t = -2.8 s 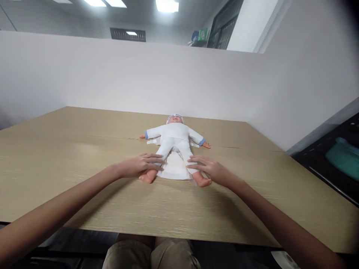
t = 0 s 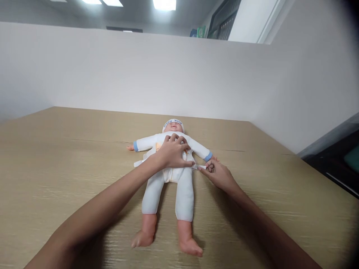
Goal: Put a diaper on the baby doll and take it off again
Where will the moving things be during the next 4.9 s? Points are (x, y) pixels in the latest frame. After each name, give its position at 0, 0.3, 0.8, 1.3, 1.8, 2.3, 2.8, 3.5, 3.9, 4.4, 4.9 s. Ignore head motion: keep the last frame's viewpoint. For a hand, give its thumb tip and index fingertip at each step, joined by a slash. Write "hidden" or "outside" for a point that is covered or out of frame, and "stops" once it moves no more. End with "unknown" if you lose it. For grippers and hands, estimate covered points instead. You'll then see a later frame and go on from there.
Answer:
left hand: (195, 164)/(190, 150) (195, 166)/(190, 150) (190, 163)/(193, 137) (191, 165)/(192, 140) (191, 164)/(192, 140) (182, 144)/(183, 134) (143, 160)/(140, 157) (147, 145)/(139, 153) (165, 134)/(163, 144) (162, 140)/(159, 144) (163, 187)/(157, 194)
right hand: (199, 166)/(207, 169) (204, 155)/(208, 163) (184, 147)/(187, 153) (187, 146)/(189, 153) (186, 146)/(187, 150) (188, 166)/(184, 149) (175, 149)/(169, 143) (155, 154)/(156, 138) (163, 142)/(160, 135) (170, 143)/(164, 131) (181, 186)/(176, 191)

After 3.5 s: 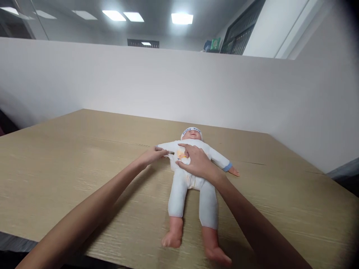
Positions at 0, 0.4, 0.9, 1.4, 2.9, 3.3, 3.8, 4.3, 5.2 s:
left hand: (170, 151)/(162, 158) (188, 143)/(185, 151) (184, 148)/(180, 151) (190, 193)/(182, 199) (189, 182)/(180, 175) (189, 183)/(184, 178) (190, 178)/(189, 175) (190, 176)/(190, 173) (172, 153)/(170, 143)
right hand: (177, 160)/(178, 145) (185, 150)/(182, 142) (191, 151)/(186, 139) (205, 194)/(201, 198) (204, 184)/(210, 179) (203, 184)/(204, 184) (201, 184)/(205, 188) (205, 181)/(207, 187) (214, 158)/(216, 148)

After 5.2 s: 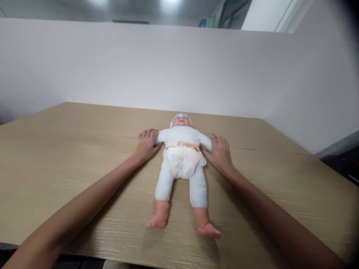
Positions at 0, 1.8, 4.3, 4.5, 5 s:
baby doll in white outfit: (182, 148) outside outside outside outside
white disposable diaper: (183, 160) outside hidden outside outside
left hand: (161, 143)/(159, 132) outside unknown
right hand: (205, 146)/(207, 135) outside unknown

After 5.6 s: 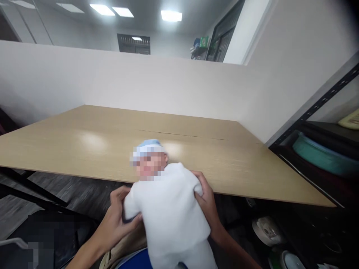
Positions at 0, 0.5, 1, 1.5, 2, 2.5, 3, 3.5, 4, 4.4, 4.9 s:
baby doll in white outfit: (177, 235) (184, 195) (180, 175) (177, 146) (178, 133) (178, 132) stops
white disposable diaper: (176, 199) (176, 199) (176, 199) (176, 199) (176, 199) (176, 199) (176, 199) (176, 199) (179, 230) (188, 210) (178, 200)
left hand: (137, 211)/(130, 191) (157, 183)/(159, 165) (148, 161)/(147, 156) (154, 139)/(153, 136) (157, 129)/(156, 125) (154, 131)/(151, 127) (153, 135)/(150, 130) (168, 210)/(165, 215) (179, 224)/(179, 223) (184, 232)/(184, 219) (173, 208)/(173, 211)
right hand: (187, 187)/(186, 176) (204, 175)/(206, 174) (202, 167)/(204, 166) (194, 142)/(196, 142) (193, 133)/(194, 130) (197, 135)/(199, 133) (198, 144)/(203, 137) (187, 211)/(188, 210) (184, 218)/(180, 213) (197, 224)/(196, 206) (184, 204)/(186, 198)

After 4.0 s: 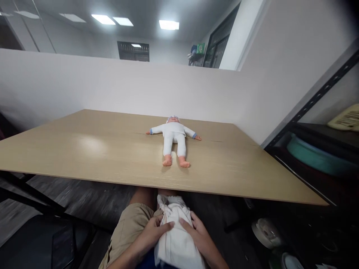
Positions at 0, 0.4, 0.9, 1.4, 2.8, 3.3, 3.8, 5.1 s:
white disposable diaper: (177, 229) (184, 207) (176, 201) (175, 203) (175, 180) (174, 159) hidden (172, 148)
left hand: (176, 223)/(177, 223) (179, 227)/(180, 216) (170, 207)/(170, 211) (171, 211)/(170, 212) (185, 143)/(190, 141) (183, 121)/(185, 116) (182, 122)/(184, 117) (152, 152)/(165, 150)
right hand: (181, 218)/(178, 213) (192, 220)/(192, 204) (181, 204)/(184, 198) (169, 183)/(169, 170) (169, 174)/(167, 161) (166, 144)/(166, 138) unknown

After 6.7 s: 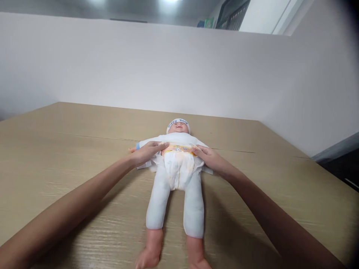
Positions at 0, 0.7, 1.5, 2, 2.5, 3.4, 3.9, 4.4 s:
white disposable diaper: (178, 166) (178, 174) (178, 176) (179, 172) (173, 170) (175, 172) (173, 171) (179, 170)
left hand: (171, 142)/(165, 154) (203, 165)/(197, 154) (199, 169)/(195, 154) (181, 151)/(182, 142) (149, 164)/(142, 163) (167, 143)/(164, 145) (159, 148)/(159, 148) (177, 189)/(164, 185)
right hand: (191, 146)/(189, 153) (206, 171)/(214, 173) (193, 155)/(196, 160) (198, 172)/(191, 156) (172, 158)/(168, 155) (167, 147)/(164, 140) (182, 150)/(174, 146) (186, 191)/(189, 191)

